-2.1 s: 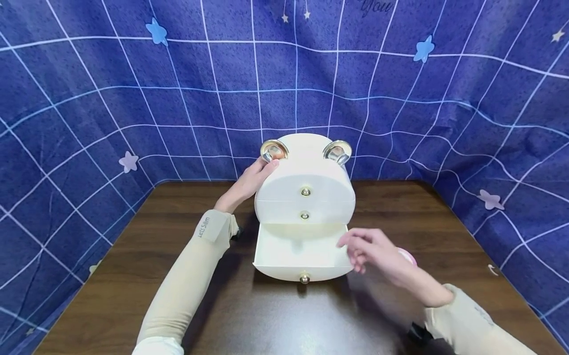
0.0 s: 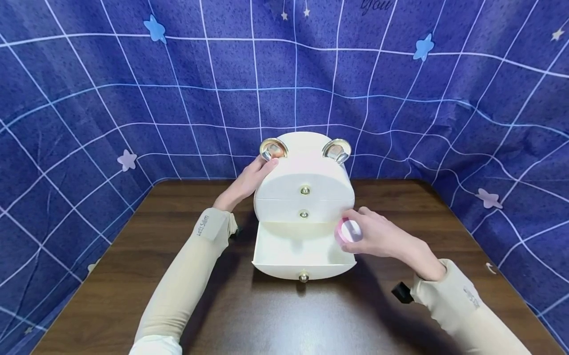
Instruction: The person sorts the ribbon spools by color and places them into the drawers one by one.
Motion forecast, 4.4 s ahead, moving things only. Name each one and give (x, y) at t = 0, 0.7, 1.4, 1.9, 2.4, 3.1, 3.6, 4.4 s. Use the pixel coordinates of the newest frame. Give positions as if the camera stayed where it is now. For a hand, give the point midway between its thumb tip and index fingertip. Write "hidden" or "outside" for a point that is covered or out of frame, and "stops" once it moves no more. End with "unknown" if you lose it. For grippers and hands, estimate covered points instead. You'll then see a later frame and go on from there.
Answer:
pink ribbon spool: (349, 233) (318, 238) (302, 247) (301, 251) (301, 251) (301, 251) (301, 251) hidden
white drawer with gold knob: (303, 258) (303, 258) (303, 258) (303, 258) (303, 260) (303, 250) (302, 235) (303, 229)
right hand: (336, 234) (307, 240) (293, 239) (296, 282) (290, 282) (291, 267) (290, 247) (290, 239)

